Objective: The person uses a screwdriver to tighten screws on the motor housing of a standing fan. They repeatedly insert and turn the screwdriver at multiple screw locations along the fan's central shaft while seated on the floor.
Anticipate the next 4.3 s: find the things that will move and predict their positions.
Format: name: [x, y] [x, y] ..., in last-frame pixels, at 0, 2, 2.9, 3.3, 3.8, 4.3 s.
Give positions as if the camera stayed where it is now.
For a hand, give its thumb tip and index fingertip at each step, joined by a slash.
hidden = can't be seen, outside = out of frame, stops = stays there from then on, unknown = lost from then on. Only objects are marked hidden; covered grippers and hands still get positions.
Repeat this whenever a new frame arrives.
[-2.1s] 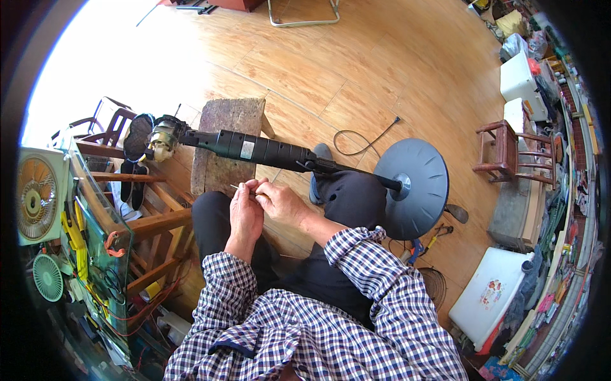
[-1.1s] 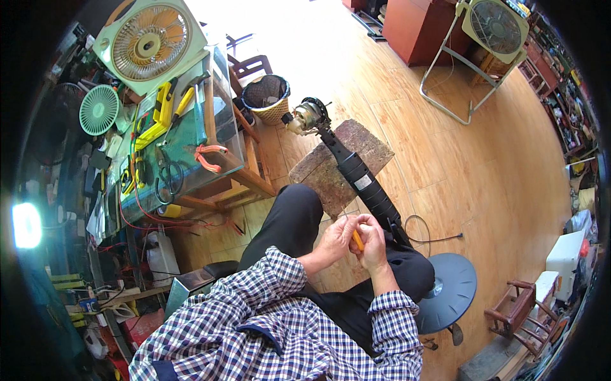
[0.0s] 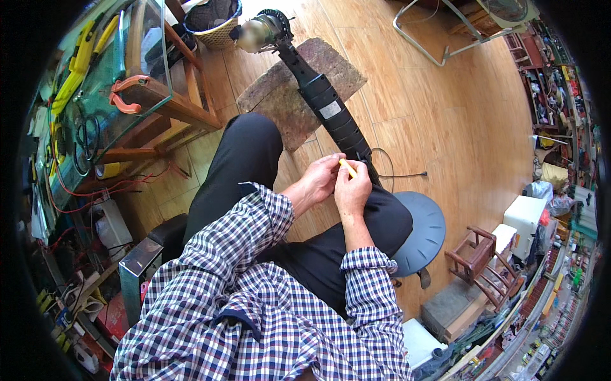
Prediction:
small yellow screwdriver: [347, 168] [344, 149] [329, 123] [332, 125] [331, 124] [336, 128]
left hand: [336, 153]/[345, 156] [338, 136]/[346, 139] [327, 117]/[337, 120] stops
right hand: [344, 166]/[348, 163] [340, 148]/[343, 140] [327, 129]/[329, 117] [328, 128]/[331, 121] [324, 125]/[331, 122] [329, 125]/[334, 127]

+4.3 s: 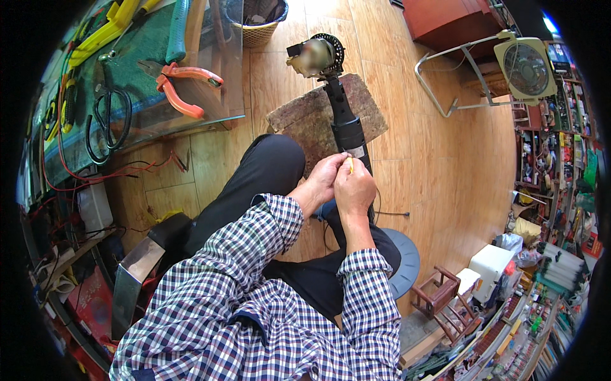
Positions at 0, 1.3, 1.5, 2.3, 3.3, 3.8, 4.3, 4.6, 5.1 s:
small yellow screwdriver: [350, 163] [349, 150] [350, 151] [347, 145] [348, 146] [349, 144] [345, 143] [349, 145] [344, 143]
left hand: [346, 151]/[352, 156] [344, 140]/[351, 142] [344, 140]/[351, 143] [344, 137]/[352, 140] [346, 151]/[356, 151] [350, 155]/[357, 155] [347, 157]/[353, 159] stops
right hand: [347, 160]/[349, 162] [347, 152]/[350, 146] [347, 152]/[349, 148] [339, 142]/[351, 141] [339, 143]/[357, 150] [342, 144]/[361, 148] [346, 147]/[362, 153] [343, 149]/[359, 152] [342, 147]/[356, 153]

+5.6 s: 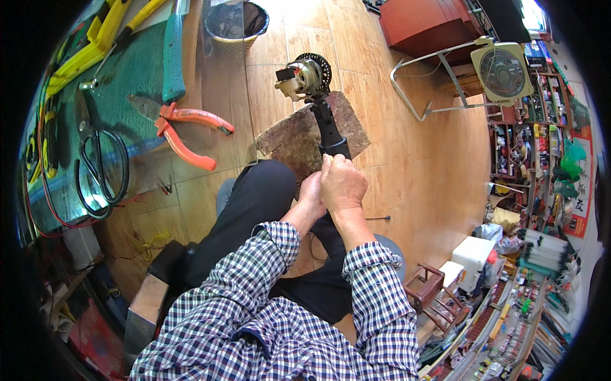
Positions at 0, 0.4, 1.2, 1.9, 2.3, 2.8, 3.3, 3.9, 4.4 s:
small yellow screwdriver: hidden hidden hidden [338, 171] [345, 160] [336, 147] [348, 159] [362, 171] [361, 163]
black standing fan with exposed motor: [335, 148] [335, 148] [335, 148] [356, 192] [358, 197] [362, 200] [360, 196] [341, 173] [340, 176]
left hand: [327, 166]/[335, 172] [328, 167]/[334, 171] [311, 150]/[310, 145] [317, 140]/[322, 135] [317, 141]/[323, 137] [321, 145]/[326, 139] [338, 144]/[329, 138] [332, 150]/[325, 140] [331, 149]/[324, 138]
right hand: [327, 158]/[337, 167] [327, 166]/[331, 168] [324, 161]/[326, 162] [336, 165]/[337, 164] [342, 155]/[345, 152] [338, 146]/[342, 151] [345, 141]/[343, 147] [360, 162]/[357, 164] [359, 157]/[358, 157]

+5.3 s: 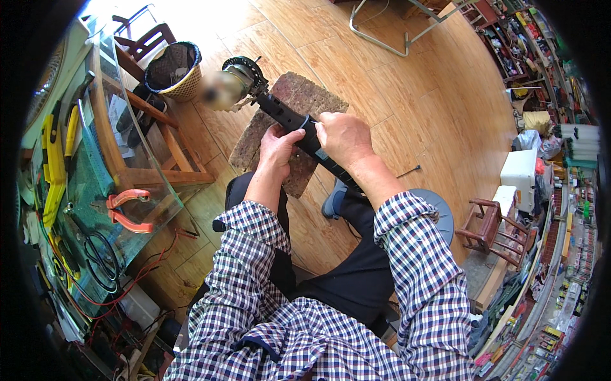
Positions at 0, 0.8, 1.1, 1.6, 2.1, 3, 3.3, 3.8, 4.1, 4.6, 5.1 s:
small yellow screwdriver: [318, 121] [317, 120] [318, 121] [318, 122] [323, 129] [328, 129] [327, 129] [325, 130] [324, 131] [323, 131] [318, 131]
black standing fan with exposed motor: [329, 162] [331, 164] [330, 164] [330, 165] [320, 157] [323, 162] [323, 162] [322, 162] [317, 156] [310, 152] [307, 150]

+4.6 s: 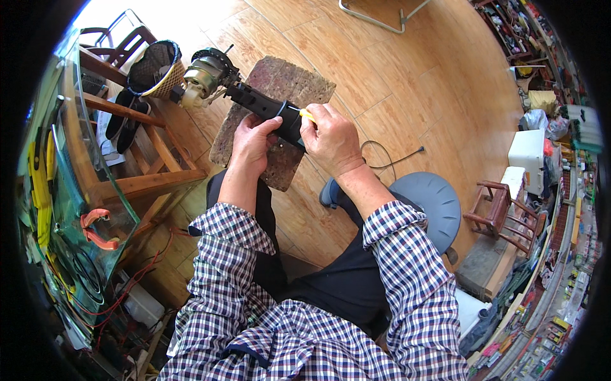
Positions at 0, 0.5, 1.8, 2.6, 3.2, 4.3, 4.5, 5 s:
small yellow screwdriver: [306, 114] [301, 115] [290, 109] [292, 114] [311, 126] [307, 128] [310, 128] [304, 130]
black standing fan with exposed motor: [298, 138] [294, 137] [291, 138] [321, 154] [310, 150] [301, 153] stops
right hand: [306, 117]/[310, 114] [304, 121]/[305, 114] [297, 122]/[301, 117] [296, 117]/[314, 110] [303, 125]/[305, 114] [301, 129]/[302, 117] stops

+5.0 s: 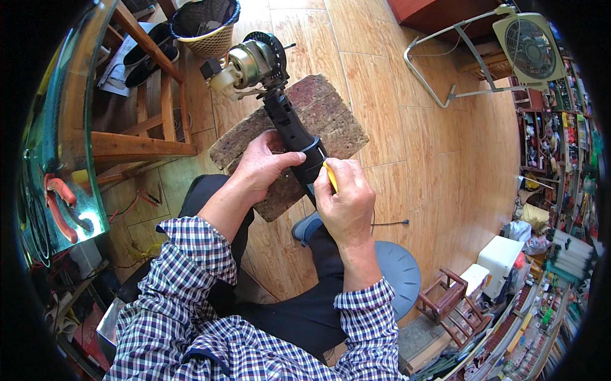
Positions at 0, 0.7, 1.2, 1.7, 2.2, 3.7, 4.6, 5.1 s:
small yellow screwdriver: [330, 173] [323, 152] [332, 172] [333, 165] [353, 166] [341, 185] [375, 203] [358, 223]
black standing fan with exposed motor: [313, 188] [313, 187] [321, 200] [316, 191] [329, 198] [321, 198] [327, 195] [321, 192]
right hand: [325, 172]/[332, 162] [324, 163]/[324, 152] [318, 168]/[327, 159] [324, 162]/[339, 154] [342, 160]/[353, 160] [335, 185]/[344, 181] [367, 192]/[368, 197] [354, 216]/[358, 217]

